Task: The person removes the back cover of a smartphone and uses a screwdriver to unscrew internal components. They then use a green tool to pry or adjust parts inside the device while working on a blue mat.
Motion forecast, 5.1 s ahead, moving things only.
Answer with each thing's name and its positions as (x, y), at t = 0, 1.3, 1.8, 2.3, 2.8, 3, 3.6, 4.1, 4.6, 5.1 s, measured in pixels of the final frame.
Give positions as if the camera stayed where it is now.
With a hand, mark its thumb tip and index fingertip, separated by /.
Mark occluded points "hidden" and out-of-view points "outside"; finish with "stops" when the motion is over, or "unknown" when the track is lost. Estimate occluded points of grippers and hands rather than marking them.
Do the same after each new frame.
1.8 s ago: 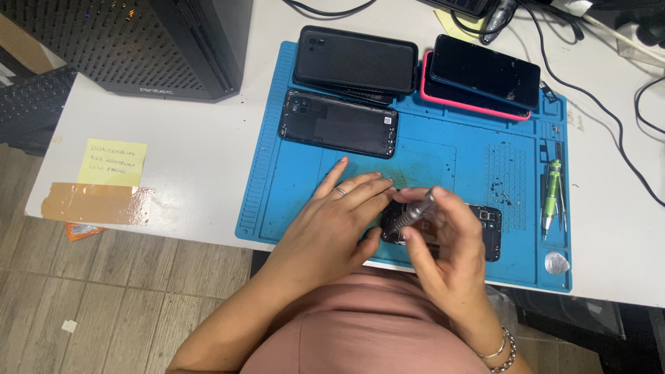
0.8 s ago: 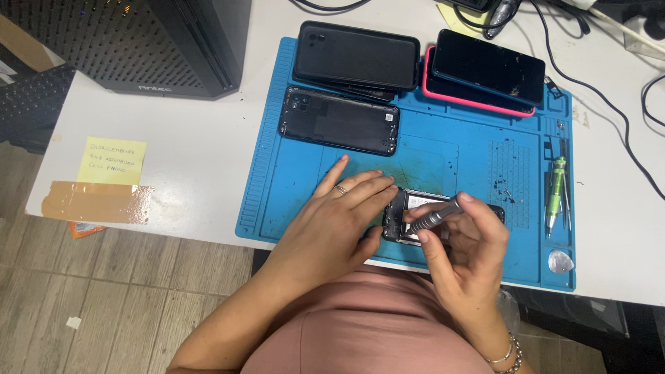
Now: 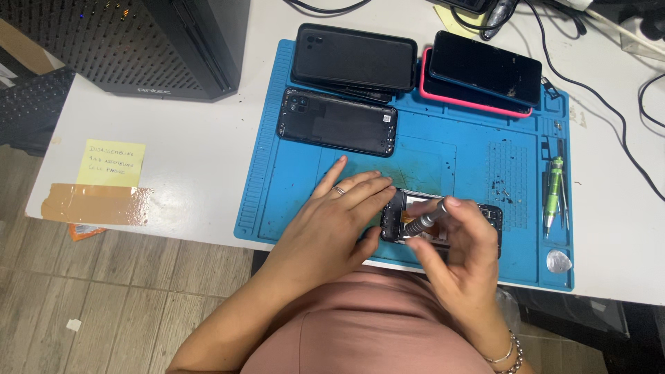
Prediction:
gray metal precision screwdriver: (424, 221) (418, 227) (414, 233) (418, 227) (423, 225) (422, 224) (421, 225) (423, 225) stops
right hand: (412, 243)/(449, 204) (413, 246)/(440, 213) (416, 247)/(438, 221) (406, 243)/(444, 212) (436, 234)/(450, 207) (408, 242)/(448, 206) (419, 240)/(446, 207) stops

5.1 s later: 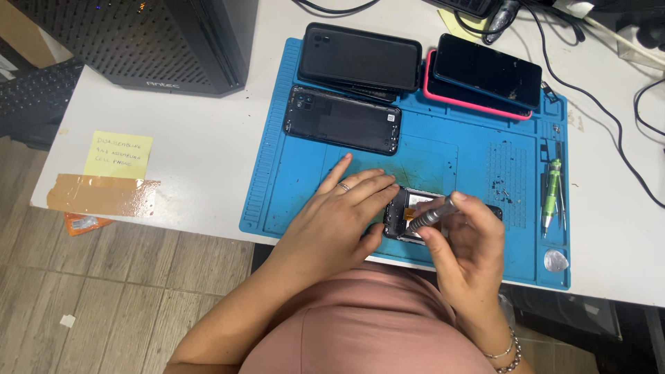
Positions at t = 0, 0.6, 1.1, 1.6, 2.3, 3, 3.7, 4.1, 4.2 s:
gray metal precision screwdriver: (430, 216) (425, 227) (428, 220) (426, 217) (428, 218) (438, 267) stops
left hand: (381, 224)/(400, 190) (378, 224)/(399, 190) (378, 224)/(398, 189) (377, 224)/(397, 189) (377, 225)/(399, 189) (392, 240)/(405, 192) stops
right hand: (423, 231)/(454, 198) (412, 250)/(446, 218) (426, 233)/(454, 205) (417, 234)/(454, 198) (433, 231)/(454, 201) (428, 270)/(454, 262) (425, 268)/(451, 257) stops

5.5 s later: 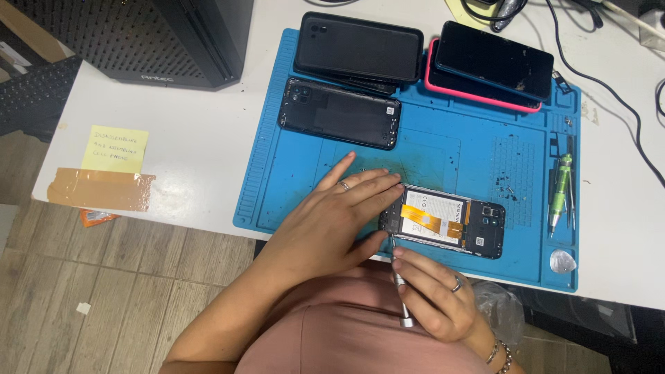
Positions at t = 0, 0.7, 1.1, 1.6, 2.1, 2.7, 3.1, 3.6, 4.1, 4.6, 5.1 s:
gray metal precision screwdriver: (400, 283) (405, 282) (406, 283) (405, 282) (404, 281) (409, 280) (407, 278) (432, 287) (456, 162) (440, 160) (435, 161)
left hand: (385, 236)/(403, 189) (390, 198)/(396, 199) (395, 190)/(398, 194) (351, 171)/(352, 169) (327, 169)/(329, 169) (369, 192)/(372, 176) (393, 232)/(410, 180) (395, 233)/(408, 174) (398, 239)/(404, 162) (393, 237)/(402, 163) (393, 237)/(400, 163)
right hand: (404, 292)/(401, 288) (412, 296)/(409, 288) (413, 296)/(410, 286) (411, 294)/(409, 285) (411, 291)/(409, 283) (414, 293)/(412, 282) (412, 288)/(412, 281) (415, 289)/(442, 290) (441, 174)/(495, 128) (426, 170)/(472, 127) (426, 171)/(469, 125)

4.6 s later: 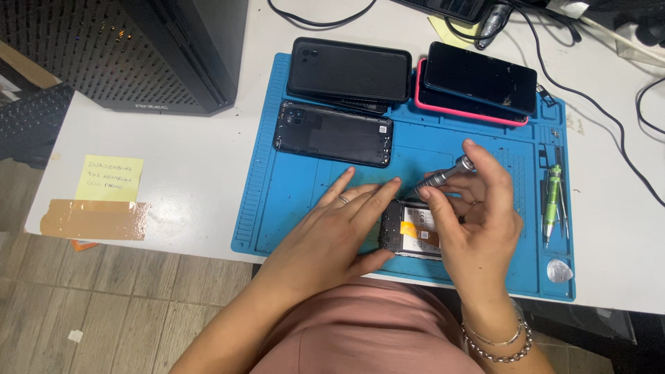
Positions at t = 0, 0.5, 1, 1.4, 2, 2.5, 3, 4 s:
gray metal precision screwdriver: (437, 179) (433, 180) (427, 181) (431, 173) (430, 176) (429, 177) (426, 191) (418, 189)
right hand: (424, 189)/(467, 146) (424, 190)/(464, 145) (435, 189)/(447, 143) (419, 188)/(450, 136) (413, 194)/(451, 139) (428, 188)/(452, 139) (414, 203)/(449, 156) (405, 204)/(436, 154)

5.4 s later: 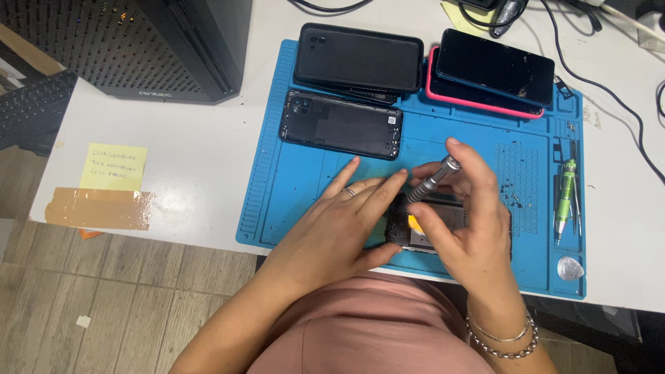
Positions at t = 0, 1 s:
right hand: (408, 206)/(449, 144) (423, 201)/(462, 148)

